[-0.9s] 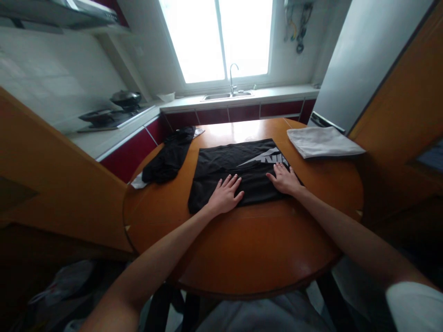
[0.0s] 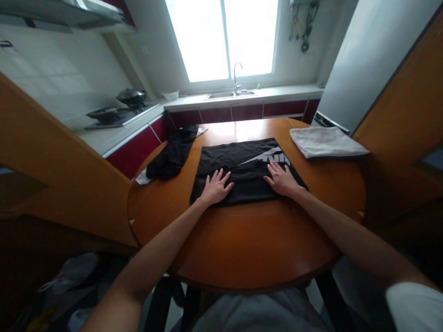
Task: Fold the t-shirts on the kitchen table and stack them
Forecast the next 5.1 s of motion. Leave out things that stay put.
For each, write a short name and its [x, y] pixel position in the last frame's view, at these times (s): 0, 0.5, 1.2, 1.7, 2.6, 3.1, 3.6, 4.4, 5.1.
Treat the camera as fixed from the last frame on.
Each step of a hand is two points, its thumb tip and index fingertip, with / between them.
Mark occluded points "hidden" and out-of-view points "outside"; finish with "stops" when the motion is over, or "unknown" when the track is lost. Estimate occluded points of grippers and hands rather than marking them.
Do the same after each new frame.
black t-shirt with Nike logo: [246, 171] [246, 171] [246, 171] [245, 171] [243, 176] [244, 202] [243, 193] stops
right hand: [264, 177]/[266, 166] [270, 171]/[272, 162] [282, 169]/[278, 162] [300, 193]/[289, 189] [308, 193]/[302, 193] [299, 164]/[294, 164] [279, 166]/[277, 164] [246, 183]/[244, 171] [272, 168]/[277, 160]

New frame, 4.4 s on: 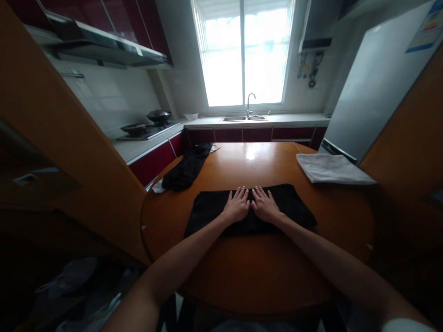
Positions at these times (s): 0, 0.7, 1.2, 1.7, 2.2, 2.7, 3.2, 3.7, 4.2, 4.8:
black t-shirt with Nike logo: [250, 212] [250, 212] [250, 212] [250, 212] [250, 212] [250, 212] [250, 212] [248, 212] [255, 211] [267, 212]
left hand: [249, 200]/[249, 190] [249, 201]/[249, 190] [250, 201]/[249, 190] [235, 195]/[236, 184] [217, 201]/[211, 192] [207, 199]/[202, 191] [202, 207]/[195, 213] [201, 204]/[197, 200] [231, 190]/[230, 169] [250, 200]/[251, 183]
right hand: [253, 200]/[251, 189] [279, 188]/[284, 182] [254, 203]/[254, 191] [255, 204]/[256, 194] [255, 204]/[256, 194] [254, 204]/[256, 194] [254, 204]/[255, 193] [253, 203]/[254, 192] [249, 194]/[244, 194] [256, 193]/[258, 199]

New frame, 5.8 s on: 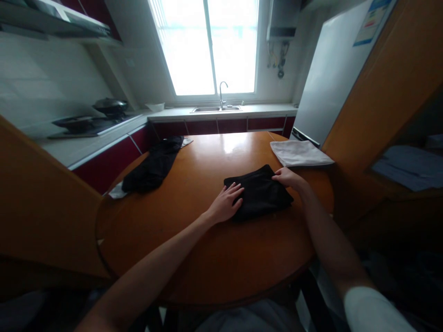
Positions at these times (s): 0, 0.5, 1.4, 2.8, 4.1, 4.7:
black t-shirt with Nike logo: [259, 193] [258, 193] [253, 194] [253, 194] [289, 150] [295, 145]
left hand: [242, 200]/[244, 189] [245, 215]/[249, 195] [236, 221]/[250, 205] [252, 208]/[256, 196] [244, 192]/[247, 178] [241, 197]/[245, 181]
right hand: [270, 181]/[272, 182] [268, 174]/[268, 168] [255, 178]/[257, 171] [256, 177]/[259, 169] [291, 131]/[289, 135] [306, 134]/[303, 135]

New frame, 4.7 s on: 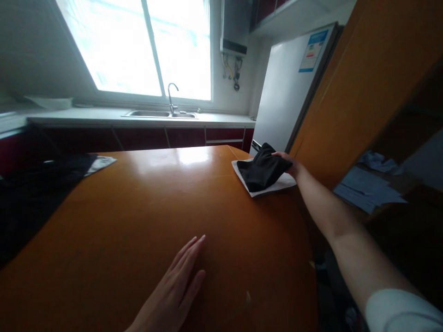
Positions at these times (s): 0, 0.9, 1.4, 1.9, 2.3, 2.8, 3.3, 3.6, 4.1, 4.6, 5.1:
black t-shirt with Nike logo: [263, 170] [268, 177] stops
black t-shirt with yellow and white print: [33, 198] [33, 198] [33, 198] [33, 198] [29, 220] [105, 240] [146, 242] [199, 200] [203, 201] [201, 205] [198, 207]
crumpled white t-shirt: [101, 164] [101, 164] [101, 164] [101, 164] [101, 164] [101, 164] outside outside [35, 260] outside outside
left hand: [197, 271]/[202, 241] [201, 276]/[204, 242] [208, 275]/[215, 252] [195, 268]/[204, 261] outside [144, 280]/[156, 263] [70, 250]/[68, 232] [81, 249]/[75, 231] [116, 229]/[129, 215] [52, 205]/[51, 202] [135, 220]/[132, 222]
right hand: [271, 155]/[269, 156] [262, 160]/[265, 155] [233, 171]/[232, 164] [208, 210]/[210, 201] [209, 210]/[211, 201] [210, 209]/[210, 202] [156, 269]/[156, 249] [220, 206]/[222, 199] [222, 201]/[225, 193] [219, 204]/[223, 195] [213, 212]/[213, 200]

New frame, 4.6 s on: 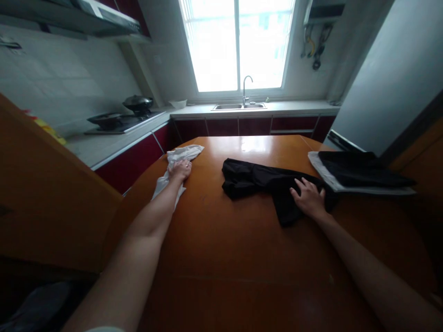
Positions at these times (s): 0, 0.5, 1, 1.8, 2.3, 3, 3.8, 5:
black t-shirt with yellow and white print: [273, 184] [270, 186] [261, 197] [259, 198] [260, 194] [256, 199] [273, 199] [273, 203]
crumpled white t-shirt: [174, 172] [165, 187] stops
left hand: [190, 163]/[188, 161] [229, 182]/[226, 184] [219, 205]/[222, 204] [192, 190]/[196, 191] [196, 197]/[198, 191] [199, 193]/[198, 187] [241, 209]/[229, 182] [234, 211]/[235, 200]
right hand: [292, 187]/[295, 181] [287, 194]/[286, 183] [304, 187]/[295, 178] [287, 189]/[287, 192] [307, 184]/[304, 185] [271, 239]/[256, 225] [305, 182]/[300, 175] [307, 183]/[303, 181]

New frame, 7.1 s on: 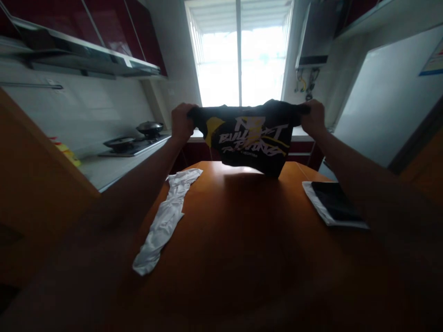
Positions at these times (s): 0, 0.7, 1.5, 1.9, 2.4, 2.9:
black t-shirt with yellow and white print: [249, 136] [244, 201] [249, 213] [251, 232] [251, 240] [250, 243]
left hand: [194, 118]/[196, 111] [191, 225]/[207, 213] [229, 260]/[233, 260] [206, 231]/[210, 219] [209, 236]/[206, 223] [229, 239]/[226, 223]
right hand: [297, 111]/[293, 112] [307, 216]/[295, 216] [287, 244]/[286, 249] [298, 229]/[294, 218] [295, 235]/[300, 222] [268, 236]/[272, 222]

